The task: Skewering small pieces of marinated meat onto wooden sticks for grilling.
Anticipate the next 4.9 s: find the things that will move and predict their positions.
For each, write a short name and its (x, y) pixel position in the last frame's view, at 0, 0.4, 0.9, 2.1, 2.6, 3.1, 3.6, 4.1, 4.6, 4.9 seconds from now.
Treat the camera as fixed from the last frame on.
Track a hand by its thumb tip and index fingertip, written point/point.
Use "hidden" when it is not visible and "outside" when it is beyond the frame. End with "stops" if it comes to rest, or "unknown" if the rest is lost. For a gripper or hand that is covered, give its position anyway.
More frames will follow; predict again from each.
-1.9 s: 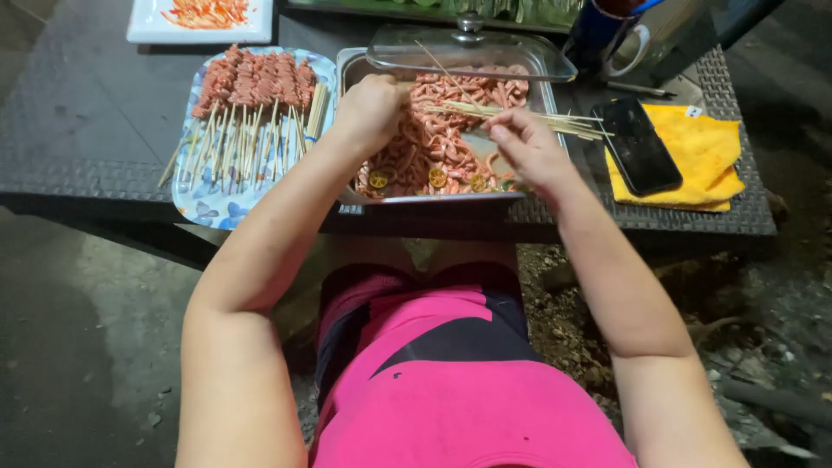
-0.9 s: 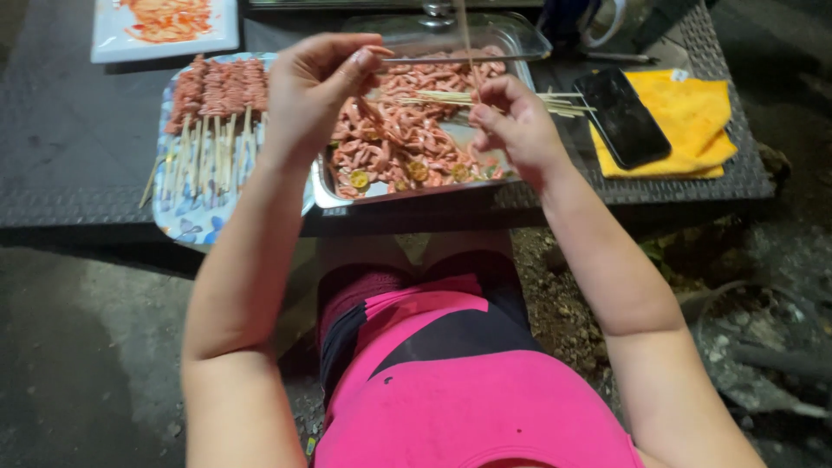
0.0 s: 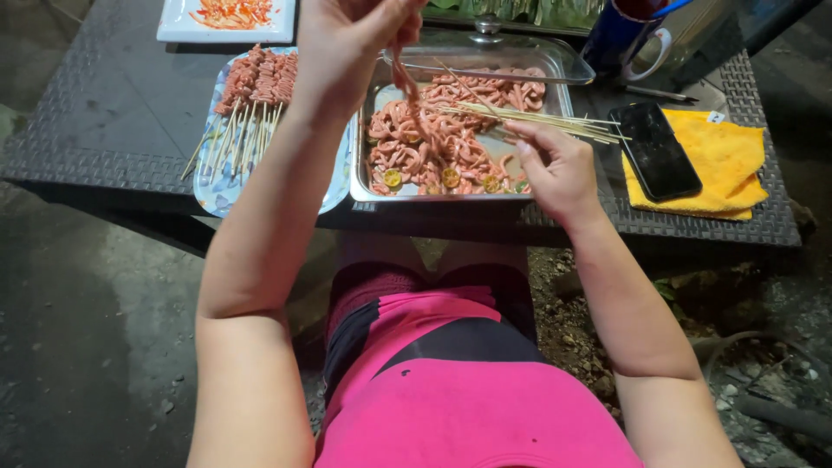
wooden skewer: (494, 114) (509, 101) (535, 106) (488, 125) (492, 120) (491, 131) stops
long marinated meat strip: (406, 81) (382, 63) (416, 120) (427, 109) (418, 110) (431, 119) (435, 117) (437, 115) (446, 114) (446, 112)
left hand: outside/(410, 14) outside/(395, 14) (431, 70)/(435, 59) (417, 96)/(440, 69) (423, 95)/(428, 78) (430, 97)/(445, 94) (429, 109)/(435, 90) (427, 111)/(434, 90) (442, 120)/(452, 98) (458, 131)/(457, 86)
right hand: (523, 144)/(509, 126) (530, 132)/(513, 122) (529, 136)/(531, 112) (502, 143)/(484, 133) (503, 131)/(488, 118) (505, 138)/(490, 127) (511, 134)/(496, 125) (506, 137)/(494, 127) (499, 137)/(485, 125) (499, 134)/(485, 123)

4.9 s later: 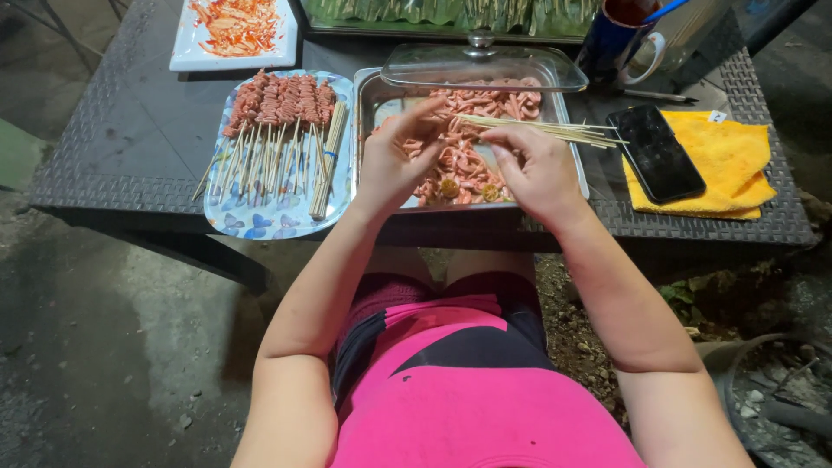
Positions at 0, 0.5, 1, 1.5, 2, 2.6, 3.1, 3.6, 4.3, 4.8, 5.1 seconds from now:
wooden skewer: (489, 140) (491, 148) (488, 157) (495, 149) (494, 148) (492, 147) (486, 151) (485, 161) stops
long marinated meat strip: (441, 126) (433, 133) (440, 143) (440, 136) (438, 133) (437, 132) (438, 134) (433, 145) (432, 145) (440, 151) (435, 152)
left hand: (454, 144)/(450, 101) (421, 122)/(427, 109) (434, 139)/(446, 132) (429, 141)/(433, 123) (428, 135)/(431, 115) (429, 138)/(433, 116) (436, 146)/(438, 114) (417, 136)/(431, 130) (434, 172)/(433, 124) (436, 159)/(434, 133) (434, 154)/(435, 138)
right hand: (494, 146)/(480, 135) (500, 156)/(486, 145) (489, 164)/(475, 151) (504, 154)/(490, 144) (504, 154)/(492, 145) (501, 155)/(490, 146) (493, 156)/(480, 148) (498, 167)/(483, 161) (501, 162)/(488, 154) (498, 167)/(485, 157) (498, 171)/(485, 163)

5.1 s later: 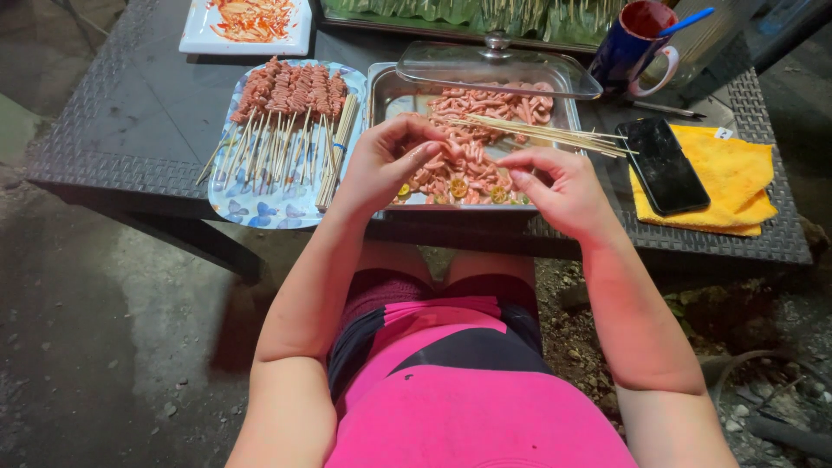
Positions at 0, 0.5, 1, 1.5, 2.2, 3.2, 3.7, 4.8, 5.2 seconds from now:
left hand: (452, 150)/(453, 135) (445, 146)/(449, 139) (432, 142)/(442, 124) (430, 141)/(440, 122) (450, 144)/(454, 122) (433, 136)/(444, 126) (441, 143)/(450, 133) (436, 139)/(441, 122) (439, 142)/(446, 124)
right hand: (512, 172)/(500, 163) (504, 174)/(492, 166) (512, 170)/(502, 161) (514, 164)/(502, 153) (502, 162)/(489, 148) (510, 168)/(497, 156) (508, 172)/(494, 162) (510, 167)/(497, 155) (513, 167)/(500, 154)

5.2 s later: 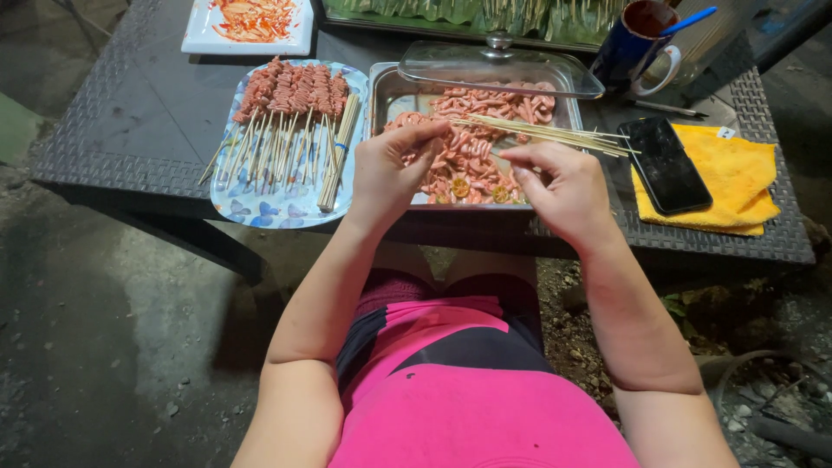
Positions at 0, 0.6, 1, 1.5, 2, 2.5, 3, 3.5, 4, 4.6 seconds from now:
wooden skewer: (502, 157) (498, 154) (505, 154) (504, 167) (501, 171) (504, 163) (499, 165) (499, 164) (504, 172) (504, 177)
long marinated meat strip: (462, 143) (464, 138) (459, 134) (465, 153) (461, 159) (464, 146) (465, 149) (468, 150) (469, 160) (466, 167)
left hand: (440, 143)/(447, 125) (446, 142)/(451, 115) (437, 143)/(432, 120) (435, 142)/(445, 132) (444, 149)/(446, 131) (436, 150)/(440, 129) (444, 154)/(450, 133) (453, 163)/(456, 135) (437, 150)/(441, 130) (448, 161)/(446, 142)
right hand: (515, 167)/(502, 155) (503, 165)/(490, 149) (512, 163)/(502, 152) (515, 174)/(502, 165) (512, 178)/(499, 170) (517, 171)/(502, 162) (509, 173)/(497, 163) (504, 173)/(490, 161) (513, 179)/(502, 171) (510, 184)/(501, 177)

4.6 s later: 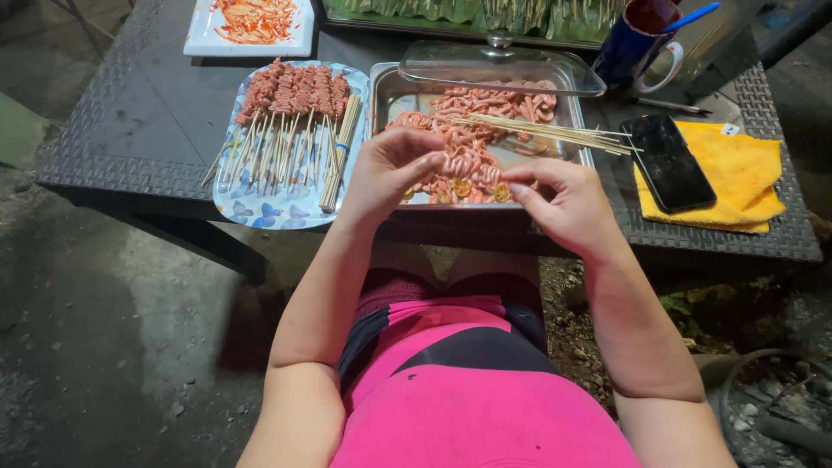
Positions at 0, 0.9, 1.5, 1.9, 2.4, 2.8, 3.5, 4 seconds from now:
long marinated meat strip: (467, 166) (454, 145) (463, 142) stops
left hand: (448, 161)/(446, 141) (435, 132)/(437, 118) (442, 133)/(443, 124) (475, 155)/(464, 126) (470, 146)/(463, 124) (455, 134)/(456, 117) (472, 142)/(466, 117) (450, 128)/(452, 116)
right hand: (511, 184)/(501, 176) (491, 175)/(485, 166) (491, 173)/(493, 170) (497, 174)/(495, 171) (499, 178)/(496, 172) stops

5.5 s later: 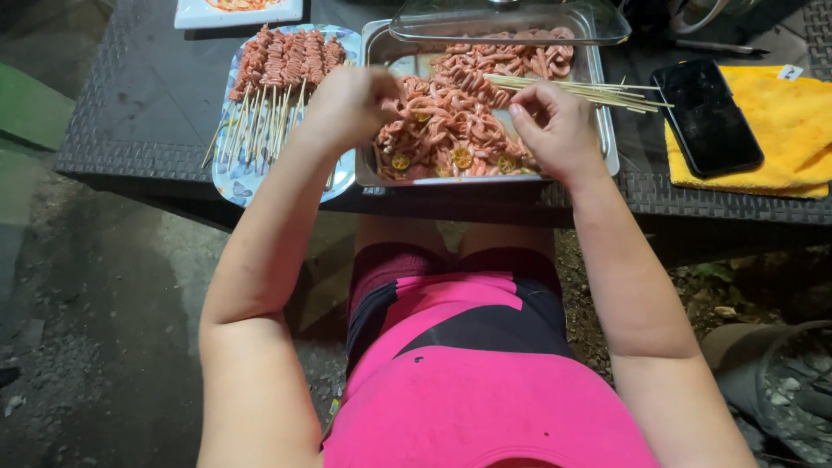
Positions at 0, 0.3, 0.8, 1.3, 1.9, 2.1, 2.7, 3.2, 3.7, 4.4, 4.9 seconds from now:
short marinated meat strip: hidden hidden hidden hidden hidden hidden (419, 87) (429, 65) (455, 59) (432, 68) (433, 79)
left hand: (397, 113)/(400, 98) (384, 133)/(379, 134) (390, 146)/(382, 158) (368, 114)/(368, 116) (387, 140)/(379, 123) (369, 109)/(362, 120) (407, 70)/(424, 53) (425, 60)/(425, 42) (446, 66)/(447, 42) (432, 69)/(428, 44) (429, 74)/(440, 61)

